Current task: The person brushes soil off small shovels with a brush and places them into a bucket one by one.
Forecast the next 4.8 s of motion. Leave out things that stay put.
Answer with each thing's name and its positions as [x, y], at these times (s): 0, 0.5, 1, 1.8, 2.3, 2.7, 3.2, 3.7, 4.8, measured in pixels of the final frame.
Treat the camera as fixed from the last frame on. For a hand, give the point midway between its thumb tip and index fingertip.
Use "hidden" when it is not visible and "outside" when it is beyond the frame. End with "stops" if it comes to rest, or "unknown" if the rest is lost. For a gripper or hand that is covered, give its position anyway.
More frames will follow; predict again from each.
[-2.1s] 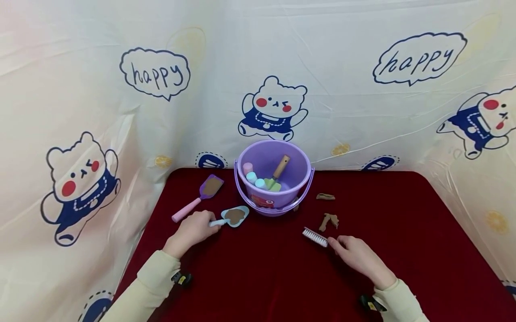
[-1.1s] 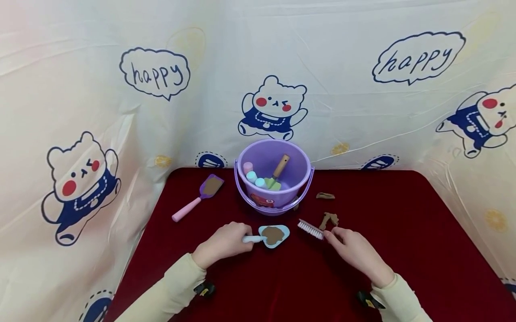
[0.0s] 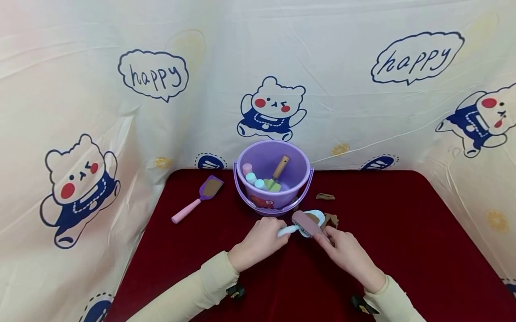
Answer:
pink brush with white bristles: [309, 224] [311, 219] [314, 217] [310, 219] [309, 219] [306, 220] [307, 219] [309, 217] [315, 215]

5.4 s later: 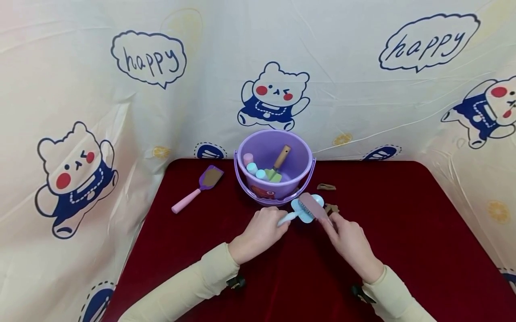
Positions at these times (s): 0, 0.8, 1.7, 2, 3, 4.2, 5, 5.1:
light blue toy shovel: [303, 210] [304, 211] [304, 210] [300, 212] [302, 213] [290, 180] [282, 173] [280, 175]
pink brush with white bristles: [314, 208] [317, 206] [307, 211] [321, 203] [320, 204] [334, 205] [332, 214] [332, 214]
left hand: [277, 225] [277, 225] [274, 225] [273, 226] [274, 226] [263, 195] [265, 178] [265, 177]
right hand: [318, 227] [319, 225] [314, 227] [320, 223] [321, 221] [334, 224] [332, 232] [332, 232]

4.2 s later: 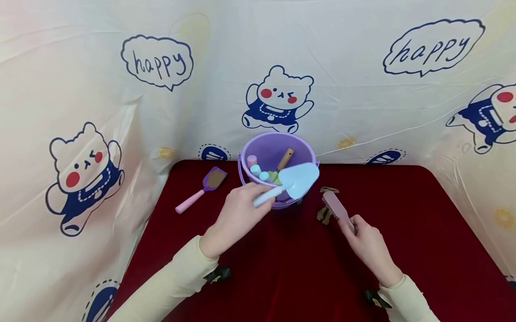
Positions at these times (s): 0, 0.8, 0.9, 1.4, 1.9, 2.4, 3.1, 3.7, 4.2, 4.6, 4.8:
light blue toy shovel: [293, 182] [286, 175] [284, 177] [274, 178] [266, 177] [258, 175] stops
purple shovel with pink handle: [210, 183] [210, 183] [210, 183] [210, 183] [210, 183] [210, 183] [214, 182] [214, 183] [214, 185] [221, 194] [225, 203]
pink brush with white bristles: [337, 207] [335, 217] [335, 217] [333, 218] [329, 219] [326, 220] [323, 222] stops
left hand: [266, 196] [268, 180] [269, 178] [267, 177] [256, 178] [215, 179] [190, 194] [192, 197] [194, 198] [197, 206] [200, 213]
right hand: [337, 227] [335, 235] [335, 235] [334, 236] [331, 236] [329, 238] [325, 239] stops

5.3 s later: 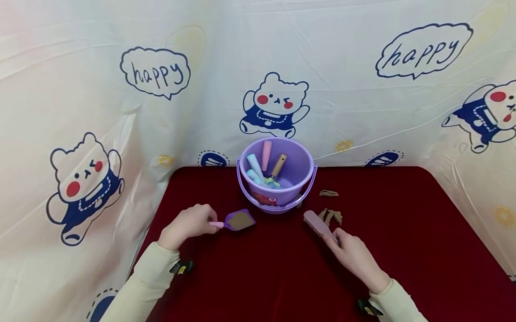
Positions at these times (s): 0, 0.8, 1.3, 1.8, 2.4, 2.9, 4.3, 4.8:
purple shovel with pink handle: [235, 221] [270, 228] [294, 228] [307, 224] [306, 221] stops
pink brush with white bristles: [318, 225] [315, 223] [313, 220] [307, 226] [307, 224] [313, 218] [308, 223] [307, 222]
left hand: [208, 230] [238, 240] [262, 240] [273, 239] [275, 236] stops

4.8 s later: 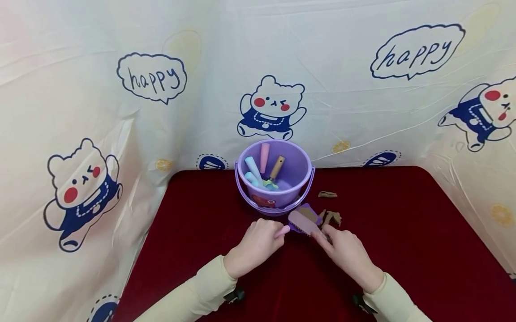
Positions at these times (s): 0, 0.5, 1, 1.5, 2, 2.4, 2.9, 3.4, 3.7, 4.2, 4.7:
pink brush with white bristles: [306, 224] [309, 223] [310, 223] [315, 220] [315, 220] [313, 218] [311, 217] [310, 217] [320, 209] [315, 216] [307, 219]
right hand: [314, 240] [317, 238] [320, 238] [321, 236] [320, 235] [319, 233] [318, 233] [317, 232] [323, 226] [321, 232] [316, 235]

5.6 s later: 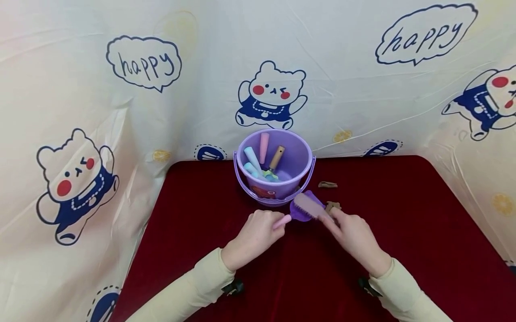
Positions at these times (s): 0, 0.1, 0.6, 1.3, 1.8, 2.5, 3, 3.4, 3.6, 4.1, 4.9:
purple shovel with pink handle: [301, 210] [302, 209] [303, 211] [308, 208] [308, 209] [310, 210] [310, 209] [311, 208] [312, 209] [308, 208] [283, 161]
pink brush with white bristles: [311, 207] [306, 213] [330, 199] [327, 218] [330, 218] [318, 224] [319, 224] [327, 219] [326, 221] [334, 212] [329, 212]
left hand: [274, 227] [275, 226] [273, 228] [276, 228] [279, 228] [280, 228] [280, 228] [280, 228] [280, 229] [278, 227] [259, 180]
right hand: [319, 223] [316, 226] [333, 217] [324, 231] [322, 229] [315, 234] [315, 234] [321, 230] [320, 232] [328, 226] [336, 225]

